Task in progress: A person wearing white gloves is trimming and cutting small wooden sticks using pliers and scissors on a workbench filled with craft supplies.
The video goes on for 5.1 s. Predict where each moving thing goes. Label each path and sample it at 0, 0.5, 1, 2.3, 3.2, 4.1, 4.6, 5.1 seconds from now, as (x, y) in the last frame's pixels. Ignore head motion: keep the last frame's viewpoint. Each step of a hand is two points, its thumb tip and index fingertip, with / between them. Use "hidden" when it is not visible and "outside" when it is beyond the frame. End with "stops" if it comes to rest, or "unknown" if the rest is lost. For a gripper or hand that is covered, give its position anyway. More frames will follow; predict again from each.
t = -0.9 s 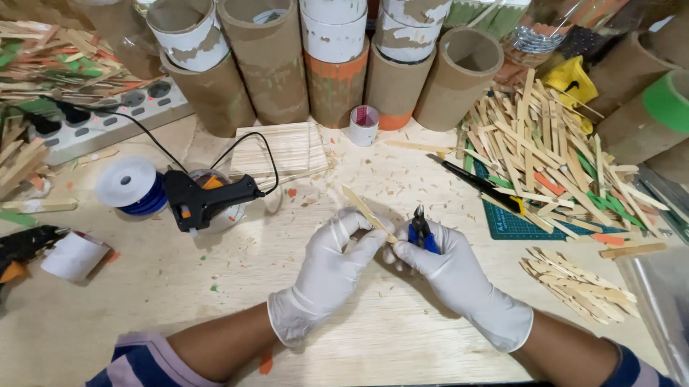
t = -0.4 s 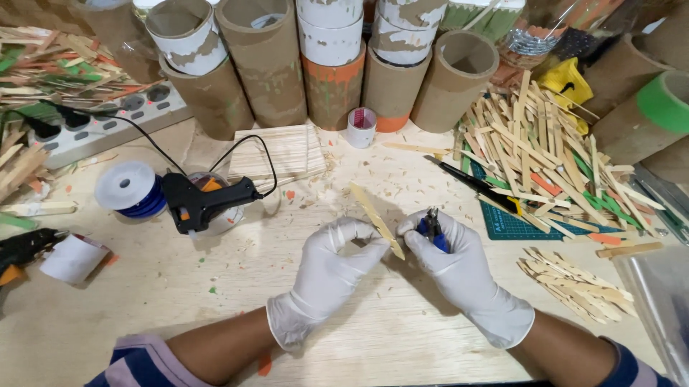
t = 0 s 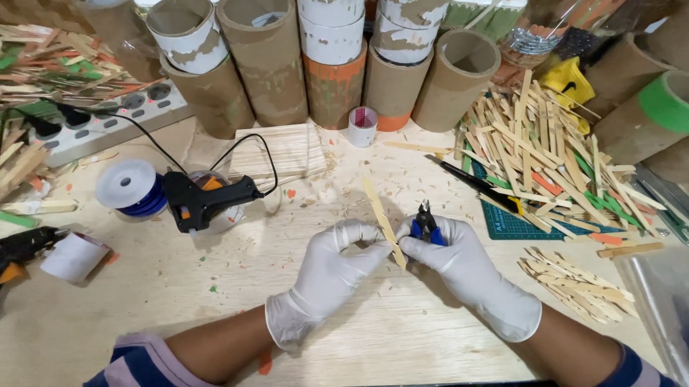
notched wooden craft stick: (383, 223) (388, 227) (371, 209) (373, 208) (368, 206) (388, 222) (370, 207) (368, 208)
blue-handled cutting pliers: (425, 226) (420, 225) (416, 228) (408, 236) (407, 233) (420, 239) (421, 243) (412, 231)
left hand: (390, 246)/(389, 238) (402, 250)/(400, 241) (379, 235)/(377, 228) (376, 235)/(376, 228) (374, 234)/(373, 226) (389, 250)/(390, 240) (379, 234)/(379, 227) (382, 234)/(379, 228)
right hand: (400, 243)/(399, 238) (391, 242)/(400, 239) (398, 239)/(398, 232) (389, 252)/(383, 234) (388, 247)/(396, 226) (390, 246)/(391, 234) (396, 247)/(398, 242) (384, 249)/(387, 239)

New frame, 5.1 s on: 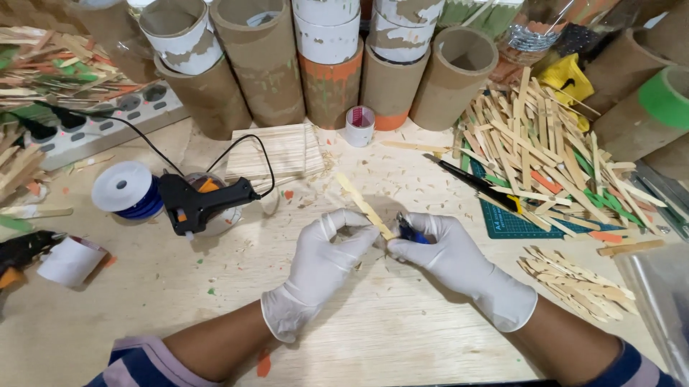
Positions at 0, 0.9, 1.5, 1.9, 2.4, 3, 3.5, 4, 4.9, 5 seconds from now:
notched wooden craft stick: (366, 209) (363, 215) (374, 220) (389, 236) (384, 233) (392, 241) (387, 238) (389, 251) (390, 245) (391, 242)
blue-handled cutting pliers: (410, 231) (407, 234) (422, 213) (424, 238) (415, 250) (421, 239) (415, 248) (408, 255) (409, 243) (413, 239)
left hand: (380, 235)/(377, 228) (384, 233)/(383, 232) (384, 248)/(386, 242) (398, 262)/(391, 254) (381, 242)/(375, 241) (386, 251)/(379, 234) (385, 239)/(375, 235) (380, 244)/(369, 248) (346, 239)/(346, 228) (344, 232)/(342, 220)
right hand: (382, 249)/(385, 239) (377, 252)/(384, 244) (391, 229)/(393, 221) (395, 242)/(400, 244) (394, 244)/(402, 246) (393, 245)/(397, 242) (393, 248)/(398, 245) (397, 258)/(402, 258) (398, 256)/(403, 253) (399, 251)/(402, 249)

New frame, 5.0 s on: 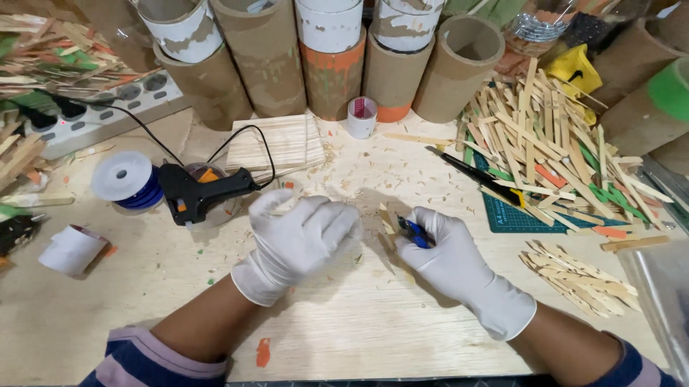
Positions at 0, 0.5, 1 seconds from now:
notched wooden craft stick: (392, 234) (392, 237) (379, 204)
blue-handled cutting pliers: (413, 231) (414, 220) (417, 206)
left hand: (345, 224)/(342, 212) (374, 212)/(371, 200) (351, 183)/(350, 178)
right hand: (399, 243)/(403, 242) (389, 234)/(396, 234) (396, 220)/(392, 217)

